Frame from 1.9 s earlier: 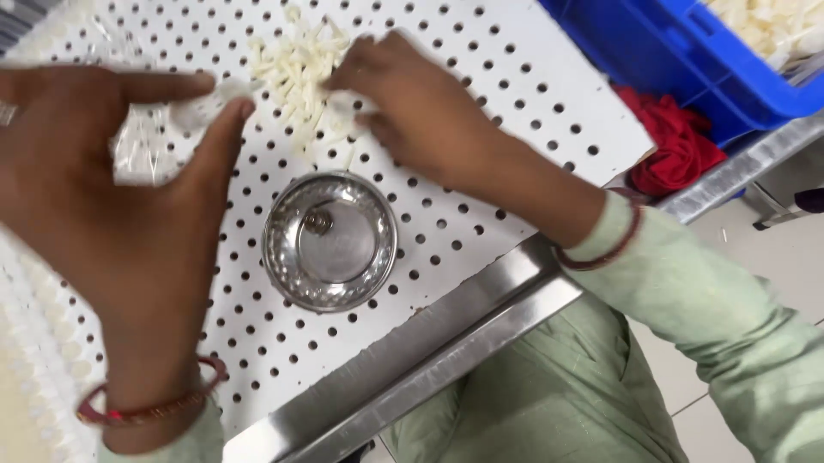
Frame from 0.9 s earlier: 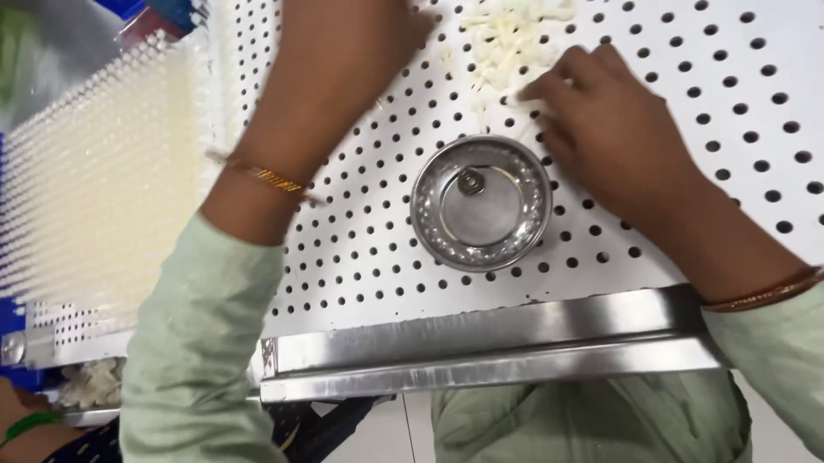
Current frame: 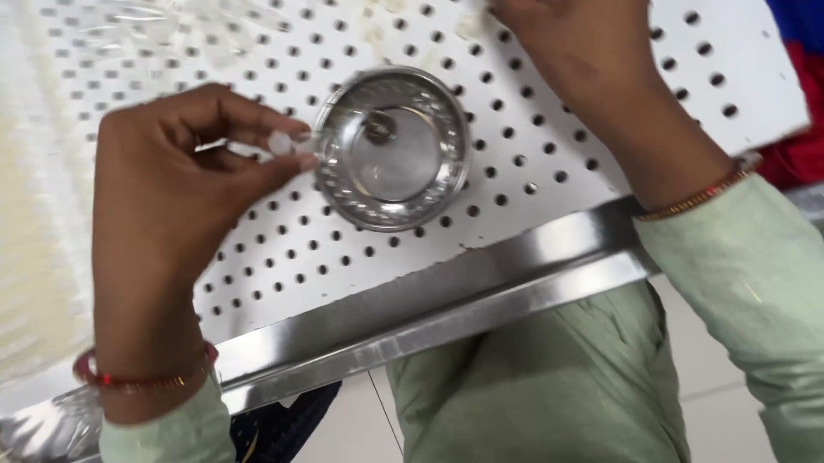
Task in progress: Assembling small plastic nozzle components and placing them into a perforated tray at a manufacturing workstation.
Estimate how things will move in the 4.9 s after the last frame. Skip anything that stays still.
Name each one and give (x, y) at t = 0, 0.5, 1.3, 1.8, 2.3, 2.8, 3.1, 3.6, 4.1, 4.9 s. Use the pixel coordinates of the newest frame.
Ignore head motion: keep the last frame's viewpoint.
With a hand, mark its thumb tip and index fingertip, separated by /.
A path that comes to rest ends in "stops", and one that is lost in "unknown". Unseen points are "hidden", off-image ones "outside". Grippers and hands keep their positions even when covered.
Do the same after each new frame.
clear plastic tube: (296, 141) (368, 114) (403, 174) hidden hidden hidden hidden hidden hidden hidden
white plastic nozzle: (495, 6) outside (461, 168) hidden hidden hidden hidden hidden hidden hidden
clear plastic tube: hidden hidden hidden hidden hidden (170, 104) (188, 135) (333, 153) (387, 104) outside
white plastic nozzle: hidden hidden hidden hidden hidden (492, 14) (488, 38) (494, 8) (471, 114) outside
left hand: (302, 155)/(292, 126) (374, 126)/(365, 92) (406, 176)/(398, 151) outside outside (182, 133)/(155, 138) (194, 152)/(170, 139) (335, 157)/(309, 135) (380, 110)/(372, 80) outside

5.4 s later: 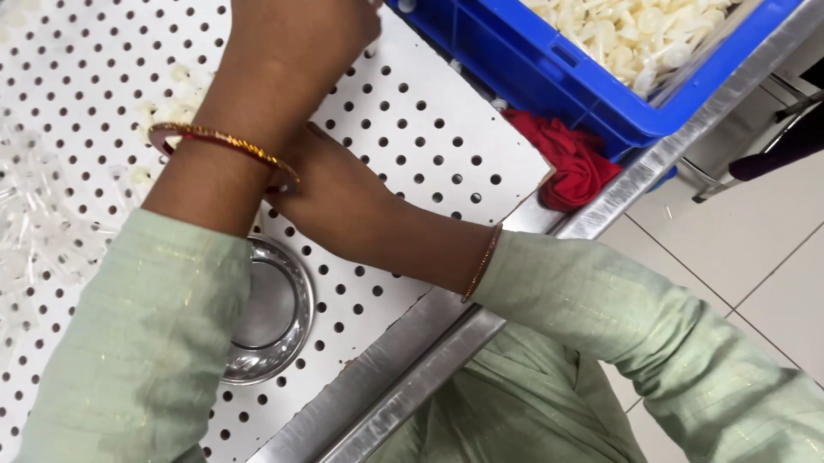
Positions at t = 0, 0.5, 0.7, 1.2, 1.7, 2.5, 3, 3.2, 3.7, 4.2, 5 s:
red cloth: (569, 161) (569, 161) (569, 161) (569, 161) (569, 161) (569, 161) (528, 146) (553, 183) (315, 151) (342, 193) (548, 201)
clear plastic tube: hidden hidden hidden (64, 325) (251, 310) (275, 334) (220, 344) (152, 441) (173, 443) (197, 415) hidden
white plastic nozzle: hidden (327, 173) (325, 184) (334, 167) (337, 176) (316, 328) (269, 326) (212, 396) (226, 407) (248, 389) (339, 174)
right hand: (268, 191)/(256, 170) (304, 202)/(308, 190) (297, 212)/(305, 202) (306, 196)/(318, 192) (322, 206)/(322, 197) (333, 341)/(323, 333) (542, 222)/(536, 159) (567, 213)/(548, 180) (312, 197)/(302, 135) (366, 242)/(309, 201) (571, 247)/(570, 205)

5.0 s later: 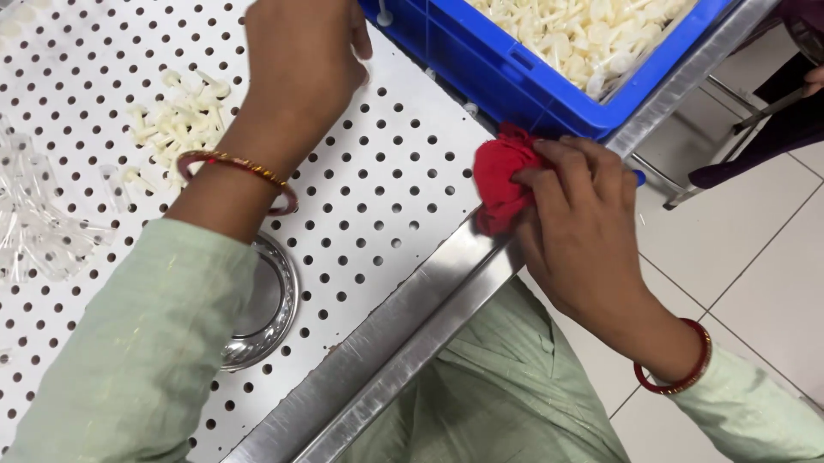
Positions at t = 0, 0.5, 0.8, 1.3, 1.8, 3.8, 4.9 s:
red cloth: (507, 175) (529, 160) stops
white plastic nozzle: (316, 160) (359, 62) stops
clear plastic tube: hidden hidden hidden (85, 294) (217, 343) (394, 56) (394, 56)
white plastic nozzle: hidden hidden hidden (334, 194) (383, 249) (398, 85) (398, 85)
left hand: (357, 64)/(358, 45) outside (32, 293)/(6, 281) (65, 312)/(47, 299) (195, 354)/(189, 326) (154, 93)/(144, 88) (182, 298)/(171, 275)
right hand: (528, 215)/(524, 173) (310, 169)/(284, 149) (236, 216)/(217, 205) (295, 198)/(295, 191) (345, 253)/(352, 245) (259, 128)/(248, 112) (312, 217)/(326, 209)

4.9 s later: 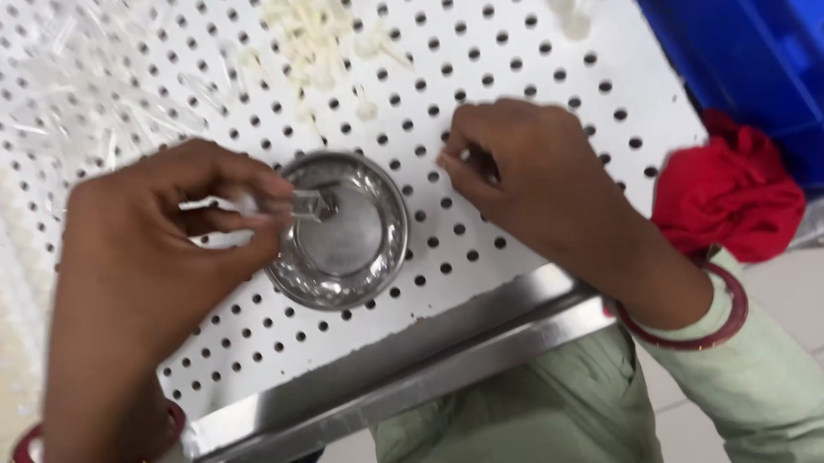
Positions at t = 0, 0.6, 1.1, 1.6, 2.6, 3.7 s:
clear plastic tube: (286, 205) (333, 218) (328, 234) outside (600, 17) (600, 17)
white plastic nozzle: (456, 156) (410, 220) (372, 226) outside (583, 40) (583, 40)
clear plastic tube: hidden hidden hidden hidden (86, 28) (314, 224)
white plastic nozzle: hidden hidden hidden hidden (675, 194) (534, 192)
left hand: (278, 213)/(273, 183) (333, 236)/(325, 207) (346, 258)/(337, 221) outside (92, 25)/(71, 5) (313, 242)/(309, 208)
right hand: (443, 164)/(464, 159) (440, 243)/(438, 217) (411, 244)/(405, 236) (436, 47)/(430, 34) (682, 216)/(679, 197) (527, 202)/(539, 205)

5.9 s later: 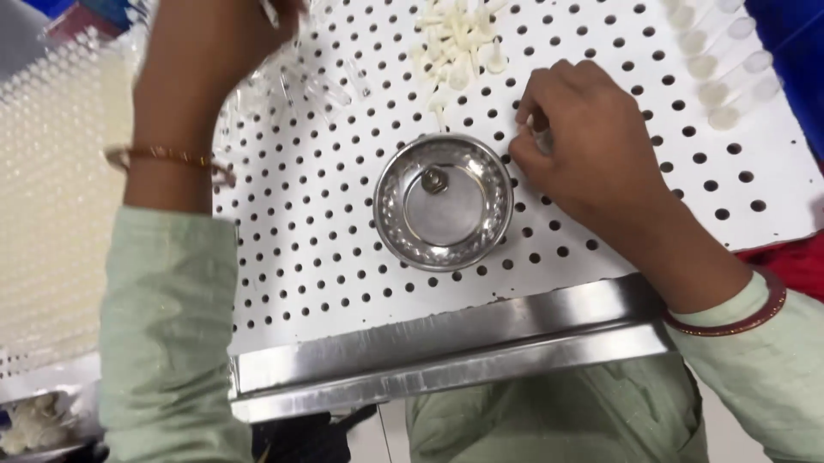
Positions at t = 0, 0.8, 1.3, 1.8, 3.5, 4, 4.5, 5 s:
clear plastic tube: hidden (316, 71) (441, 203) (460, 188) hidden outside stops
white plastic nozzle: (529, 122) (547, 114) (536, 101) (507, 194) (540, 67) (792, 126) stops
clear plastic tube: hidden hidden hidden hidden hidden hidden (445, 194) (464, 190)
white plastic nozzle: hidden hidden hidden hidden hidden (552, 58) (546, 68) (535, 176)
right hand: (526, 128)/(537, 122) (535, 119)/(550, 115) (542, 108)/(551, 101) (548, 213)/(557, 195) (542, 67)/(558, 60) (557, 64)/(574, 59) (556, 78)/(574, 73) (589, 187)/(606, 172)

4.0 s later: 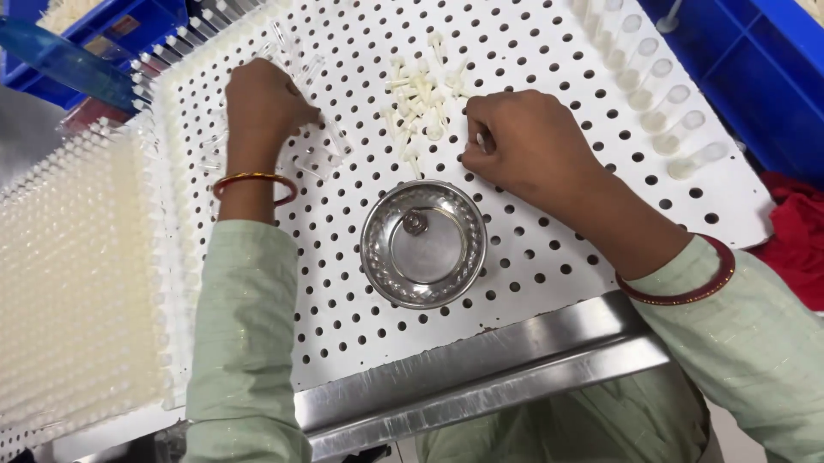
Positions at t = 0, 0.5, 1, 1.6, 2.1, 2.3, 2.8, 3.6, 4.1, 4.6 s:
clear plastic tube: hidden (392, 278) (406, 273) (460, 231) (589, 216) (640, 209) (767, 194) stops
white plastic nozzle: (479, 139) (476, 147) (469, 249) (471, 215) (576, 210) (617, 208) (722, 203) stops
clear plastic tube: hidden hidden hidden hidden hidden hidden hidden (417, 273) (402, 255) (453, 287)
white plastic nozzle: hidden hidden hidden hidden hidden hidden hidden hidden (474, 234) (499, 289)
left hand: (319, 112)/(290, 106) (399, 289)/(405, 264) (415, 289)/(408, 266) (484, 247)/(471, 228) (765, 202)/(812, 201) (765, 219)/(797, 214) (298, 48)/(305, 35) (418, 290)/(419, 255) (399, 266)/(395, 242) (455, 303)/(448, 272)
right hand: (472, 152)/(486, 146) (476, 162)/(489, 157) (496, 266)/(508, 252) (519, 214)/(521, 206) (472, 129)/(455, 107) (475, 126)/(465, 109) (467, 118)/(467, 115) (484, 124)/(489, 121) (485, 245)/(490, 234) (531, 300)/(522, 292)

